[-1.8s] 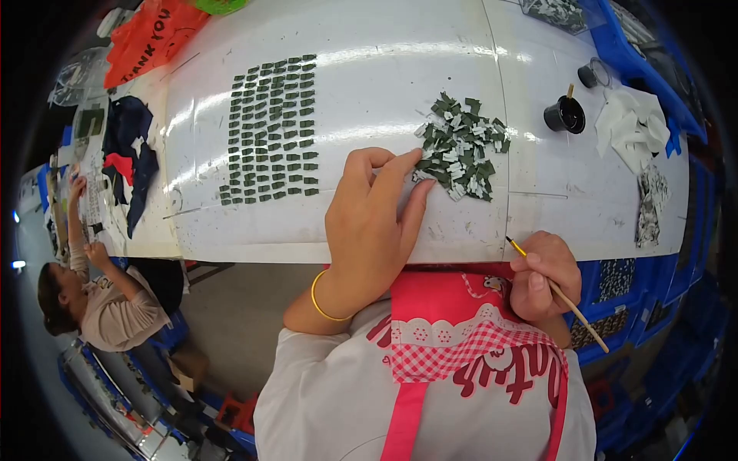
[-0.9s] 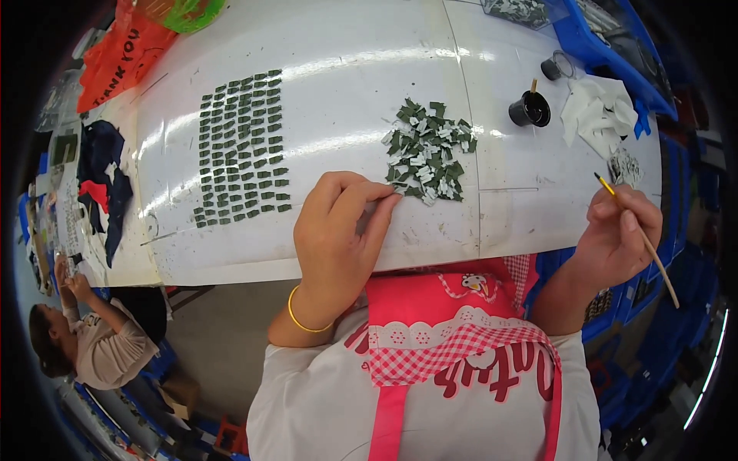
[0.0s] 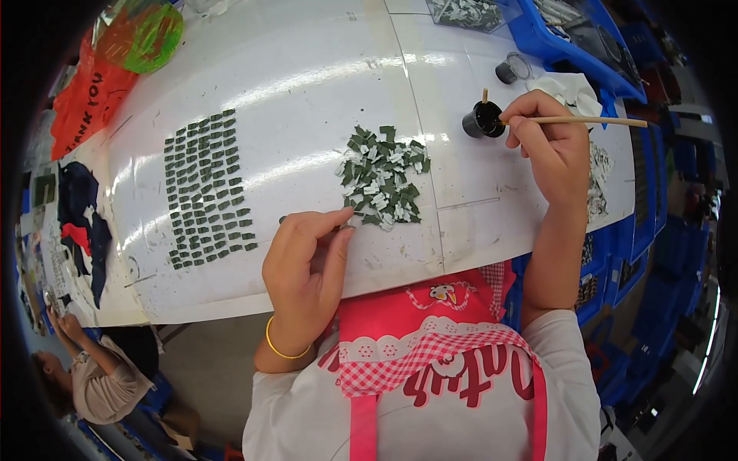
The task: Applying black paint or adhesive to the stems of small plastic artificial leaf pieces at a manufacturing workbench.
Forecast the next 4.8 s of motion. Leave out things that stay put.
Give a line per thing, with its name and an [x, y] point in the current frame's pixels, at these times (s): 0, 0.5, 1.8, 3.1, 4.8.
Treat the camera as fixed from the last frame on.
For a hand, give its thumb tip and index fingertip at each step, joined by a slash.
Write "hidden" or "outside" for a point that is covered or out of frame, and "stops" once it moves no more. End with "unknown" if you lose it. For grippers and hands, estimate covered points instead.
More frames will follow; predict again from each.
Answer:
thin wooden paintbrush: [571, 119] [598, 200] [465, 302] stops
small green-and-white plastic leaf piece: [351, 222] [349, 239] [411, 256] stops
left hand: [347, 236]/[347, 214] [352, 249]/[347, 237] [391, 271]/[397, 263] stops
right hand: [517, 121]/[506, 121] [577, 194]/[562, 178] [444, 305]/[436, 286] [439, 291]/[430, 280] [439, 294]/[429, 283]

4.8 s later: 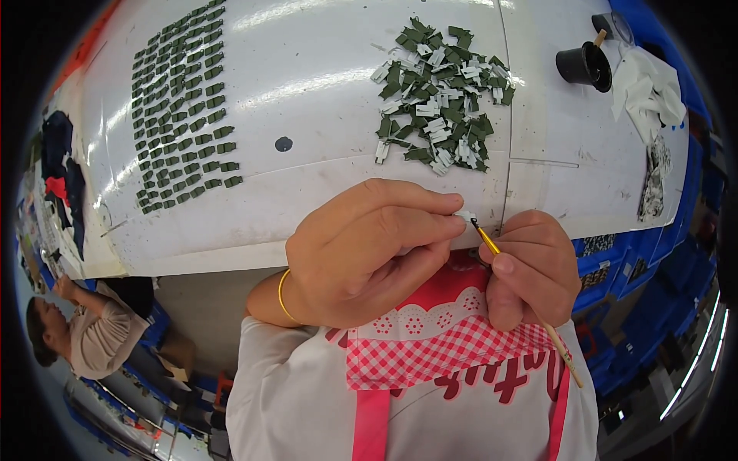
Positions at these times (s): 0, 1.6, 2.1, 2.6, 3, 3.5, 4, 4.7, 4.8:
thin wooden paintbrush: [530, 300] [528, 298] [547, 294] [532, 295] [532, 296] [545, 298] [533, 296] [709, 176] [701, 151]
small green-and-white plastic leaf piece: [466, 216] hidden [463, 220] [461, 226] [462, 225] [460, 222] [454, 215] [446, 206] [445, 205]
right hand: [494, 277]/[490, 263] [487, 275]/[483, 255] [513, 281]/[509, 261] [490, 278]/[481, 266] [492, 277]/[484, 265] [519, 292]/[513, 272] [499, 288]/[491, 267] [688, 150]/[675, 120] [658, 114]/[643, 95]

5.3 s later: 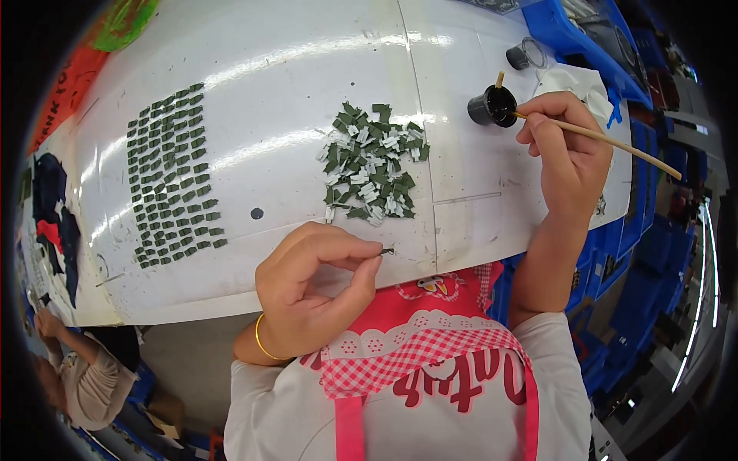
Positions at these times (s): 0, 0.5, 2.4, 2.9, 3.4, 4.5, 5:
thin wooden paintbrush: [596, 135] [584, 250] [466, 309] [475, 308] [472, 307] [479, 307] [468, 309]
small green-and-white plastic leaf piece: [386, 251] [384, 250] [404, 252] [402, 256] [403, 255] [380, 274] [386, 276]
left hand: [367, 265]/[370, 249] [369, 266]/[370, 247] [377, 271]/[385, 256] [377, 273]/[384, 258] [379, 273]/[386, 258] [367, 269]/[383, 264] [372, 271]/[388, 267]
right hand: [537, 121]/[526, 114] [575, 255]/[565, 240] [440, 297]/[428, 283] [455, 302]/[447, 286] [438, 298]/[427, 287] [448, 302]/[441, 298] [439, 308]/[422, 302]

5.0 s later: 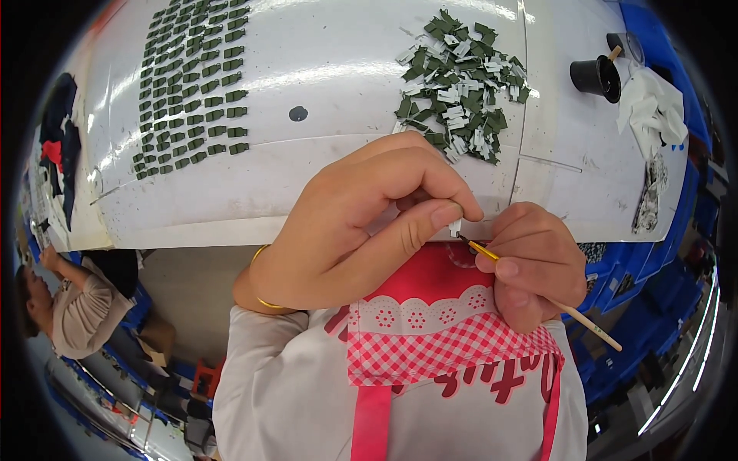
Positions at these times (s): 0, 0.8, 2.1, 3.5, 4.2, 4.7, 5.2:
thin wooden paintbrush: [542, 292] [543, 292] [553, 295] [556, 290] [558, 289] [545, 294] [538, 293]
small green-and-white plastic leaf piece: [455, 227] [456, 227] [473, 224] [465, 221] [460, 206] [462, 216] [461, 217]
left hand: [440, 217]/[461, 217] [442, 217]/[463, 218] [457, 246]/[471, 237] [432, 234]/[459, 220] [429, 211]/[449, 198] [425, 226]/[445, 219] [427, 223]/[447, 221]
right hand: [504, 281]/[494, 270] [505, 280]/[491, 269] [525, 296]/[524, 266] [531, 290]/[532, 263] [524, 281]/[526, 260] [509, 283]/[510, 262] [492, 271]/[494, 262]

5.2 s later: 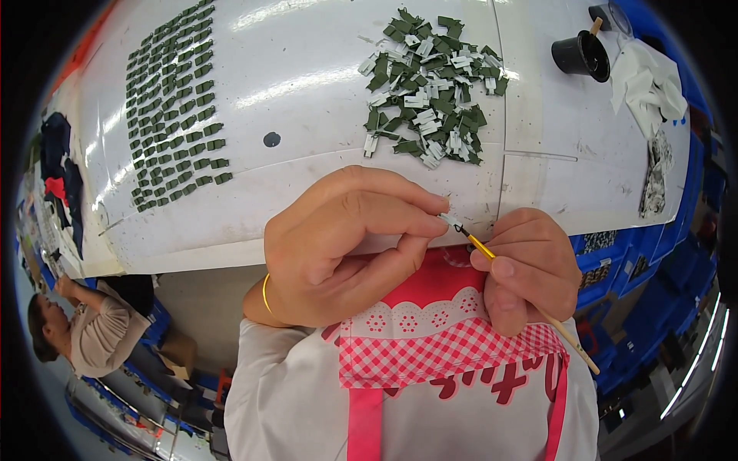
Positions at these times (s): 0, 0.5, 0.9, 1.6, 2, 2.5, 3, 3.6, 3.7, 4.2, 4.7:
thin wooden paintbrush: [533, 297] [535, 296] [547, 295] [570, 292] [570, 285] [567, 284] [565, 285] [563, 286] [564, 289] [563, 289] [572, 294]
small green-and-white plastic leaf piece: [451, 221] [452, 220] [449, 216] [397, 212] [112, 167] [138, 179] stops
left hand: [412, 232]/[429, 230] [413, 234]/[429, 230] [415, 232]/[429, 220] [361, 222]/[354, 193] [110, 167]/[108, 157] [139, 180]/[137, 172] [105, 189]/[101, 173] [374, 155]/[363, 146] [368, 166]/[361, 157] [384, 195]/[395, 186] [447, 221]/[460, 210]
right hand: [486, 276]/[483, 268] [492, 275]/[487, 261] [513, 287]/[506, 259] [541, 271]/[538, 255] [540, 251]/[541, 233] [538, 248]/[537, 228] unknown

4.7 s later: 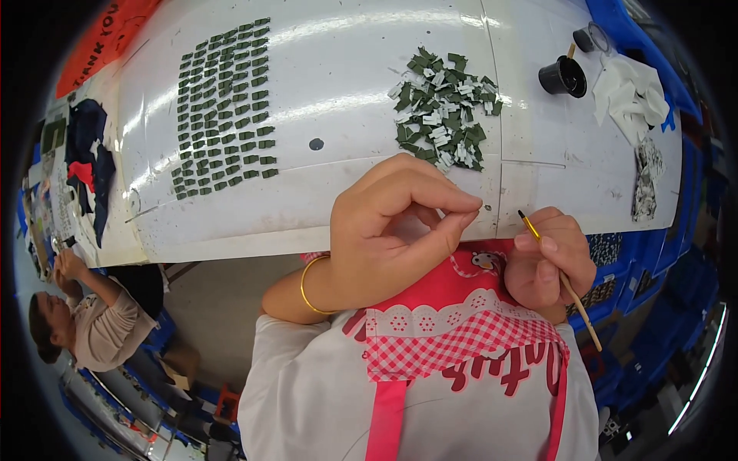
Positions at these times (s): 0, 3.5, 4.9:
thin wooden paintbrush: [564, 279] [538, 283] [536, 283]
left hand: [453, 218]/[464, 206] [458, 233]/[471, 226] unknown
right hand: [533, 261]/[539, 246] [512, 273]/[510, 253] [500, 267]/[497, 252]

